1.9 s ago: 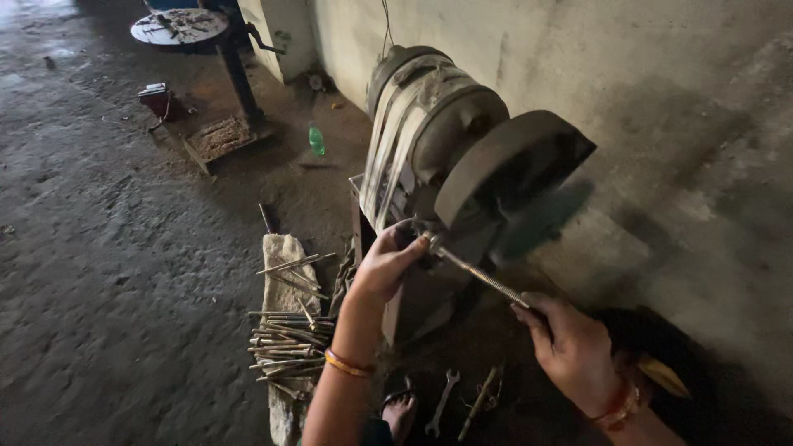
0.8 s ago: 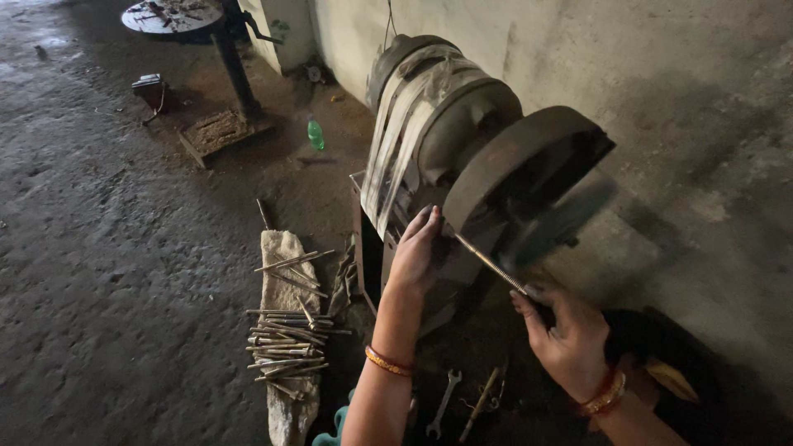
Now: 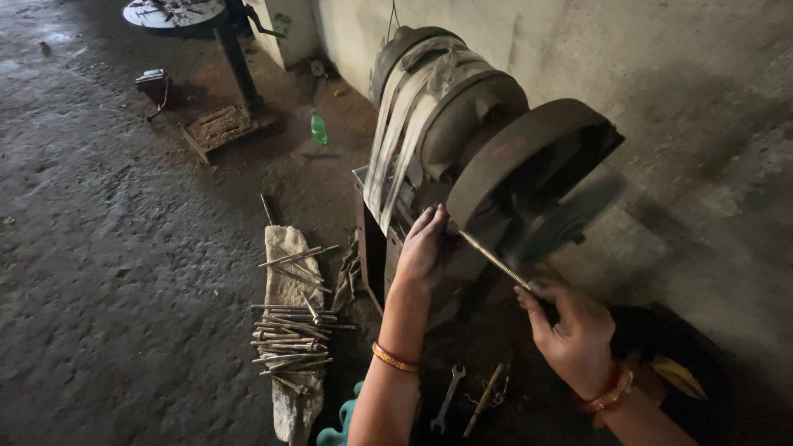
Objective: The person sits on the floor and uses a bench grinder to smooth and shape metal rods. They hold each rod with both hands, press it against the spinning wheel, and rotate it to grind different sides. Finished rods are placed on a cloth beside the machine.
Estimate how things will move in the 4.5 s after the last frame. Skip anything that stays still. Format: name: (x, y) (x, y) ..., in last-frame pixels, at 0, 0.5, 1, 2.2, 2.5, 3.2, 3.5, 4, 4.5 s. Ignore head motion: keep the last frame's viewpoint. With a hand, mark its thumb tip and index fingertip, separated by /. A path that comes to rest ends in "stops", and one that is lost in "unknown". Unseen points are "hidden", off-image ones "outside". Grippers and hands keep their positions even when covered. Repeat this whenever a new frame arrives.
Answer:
right hand: (522, 295)/(535, 290) (529, 305)/(541, 296) (529, 299)/(542, 286) (527, 288)/(542, 289) (526, 290)/(540, 302) (537, 288)/(536, 312) (542, 285)/(548, 319) (526, 310)/(538, 309) (523, 298)/(543, 308)

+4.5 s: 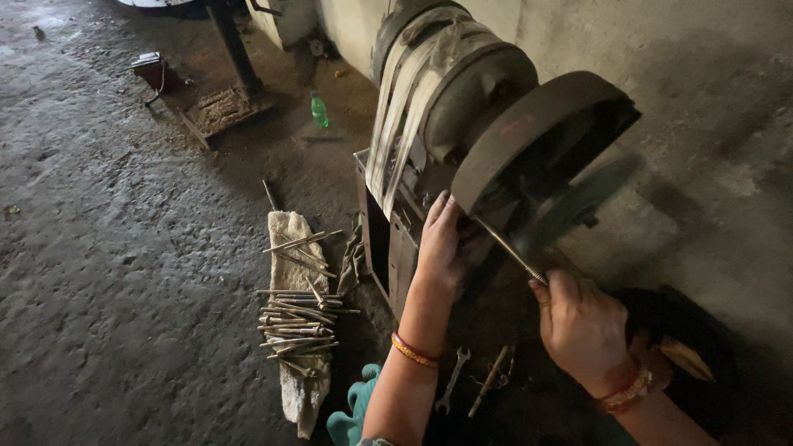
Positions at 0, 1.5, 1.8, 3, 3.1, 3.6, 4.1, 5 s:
right hand: (533, 284)/(554, 294) (555, 274)/(548, 304) (557, 264)/(557, 296) (546, 281)/(554, 315) (548, 283)/(552, 313) (543, 283)/(548, 309) (549, 272)/(554, 307) (530, 283)/(542, 287)

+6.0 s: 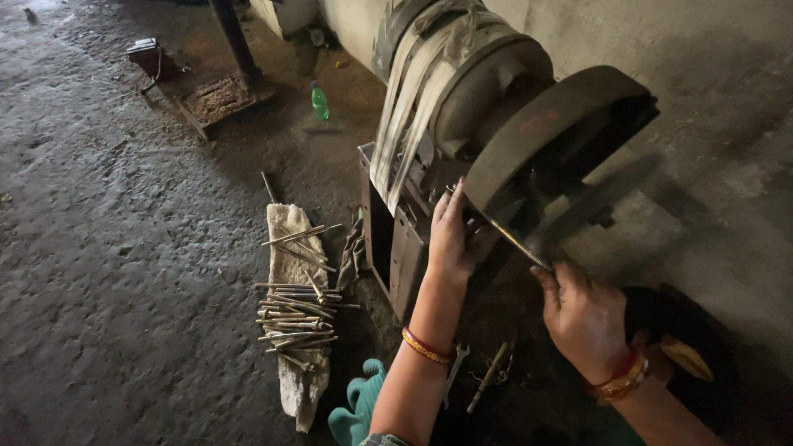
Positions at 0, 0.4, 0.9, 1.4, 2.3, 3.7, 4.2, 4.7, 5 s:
left hand: (460, 181)/(471, 182) (469, 189)/(484, 190) (461, 194)/(478, 194) (456, 193)/(469, 192) (458, 188)/(474, 197) (465, 191)/(480, 186) stops
right hand: (535, 273)/(553, 282) (550, 270)/(560, 279) (536, 285)/(578, 268) (541, 276)/(560, 263) (535, 270)/(559, 284) (537, 288)/(552, 308) (537, 282)/(560, 293) (539, 278)/(557, 303) (544, 277)/(552, 304)

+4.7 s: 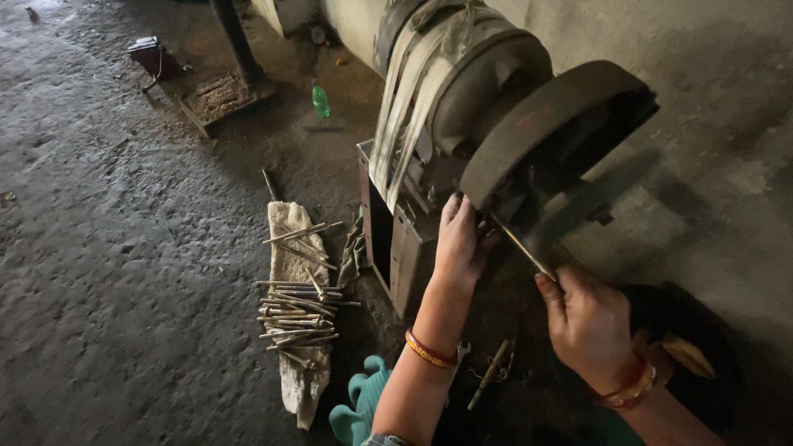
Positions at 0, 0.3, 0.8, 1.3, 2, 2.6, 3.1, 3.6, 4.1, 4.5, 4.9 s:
long metal rod with a collar: (511, 235) (509, 234) (515, 241) (514, 242) (522, 252) (521, 246) (524, 246) (528, 248) (533, 255) (540, 276) (576, 348)
left hand: (470, 191)/(482, 187) (472, 189)/(480, 182) (476, 189)/(482, 181) (473, 200)/(474, 180) (482, 196)/(490, 178) (486, 196)/(495, 176) (490, 205)/(499, 187) (492, 200)/(499, 191) (489, 198)/(496, 178) (457, 233)/(485, 222) (496, 348)/(501, 331)
right hand: (540, 276)/(558, 301) (545, 275)/(553, 303) (556, 275)/(561, 314) (553, 295)/(564, 304) (542, 300)/(576, 312) (550, 291)/(568, 314) (559, 288)/(564, 324) (568, 274)/(567, 312) (570, 274)/(581, 310) (604, 315)/(605, 305) (657, 346)/(645, 340)

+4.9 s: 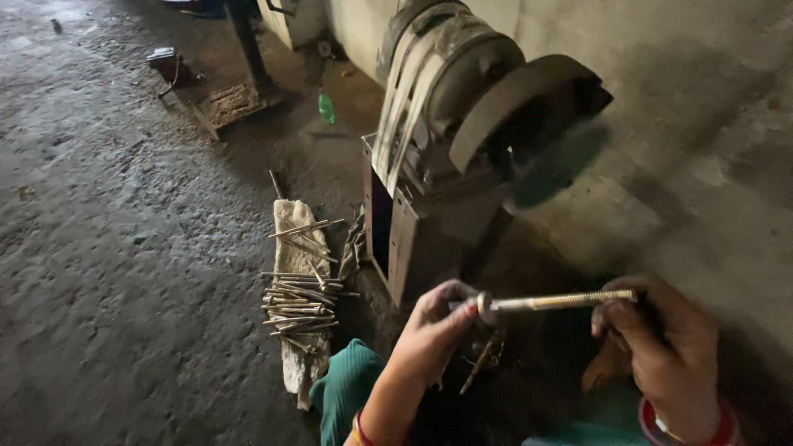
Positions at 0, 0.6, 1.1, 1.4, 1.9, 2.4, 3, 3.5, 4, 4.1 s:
long metal rod with a collar: (545, 302) (529, 315) (558, 261) (544, 253) (541, 250) (540, 255) (544, 259) (546, 259) (542, 257) (540, 255)
left hand: (477, 304)/(484, 294) (544, 336)/(556, 325) (551, 272)/(567, 256) (545, 251)/(565, 244) (541, 244)/(562, 231) (542, 246)/(563, 235) (545, 246)/(568, 241) (547, 248)/(568, 246) (543, 245)/(564, 240) (540, 247)/(563, 237)
right hand: (610, 295)/(601, 292) (571, 316)/(567, 299) (581, 310)/(586, 276) (572, 311)/(564, 267) (564, 316)/(553, 263) (561, 321)/(552, 263) (565, 319)/(554, 264) (567, 319)/(554, 263) (574, 311)/(554, 266) (573, 305)/(554, 263)

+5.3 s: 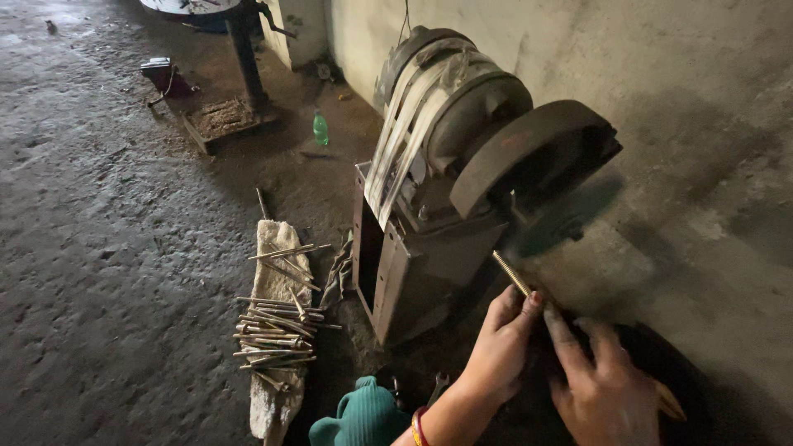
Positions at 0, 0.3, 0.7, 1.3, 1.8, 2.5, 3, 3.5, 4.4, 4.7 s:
left hand: (536, 294)/(554, 291) (543, 290)/(560, 282) (543, 294)/(561, 283) (543, 293)/(560, 282) (547, 297)/(561, 290) (541, 292)/(556, 279) (547, 292)/(563, 283) (549, 295)/(561, 291) (544, 294)/(549, 272) (548, 290)/(559, 274)
right hand: (553, 378)/(550, 310) (562, 356)/(558, 312) (553, 360)/(559, 315) (552, 357)/(560, 313) (556, 352)/(566, 318) (566, 375)/(554, 310) (562, 351)/(559, 313) (563, 336)/(561, 311) (569, 375)/(560, 313) (579, 354)/(568, 314)

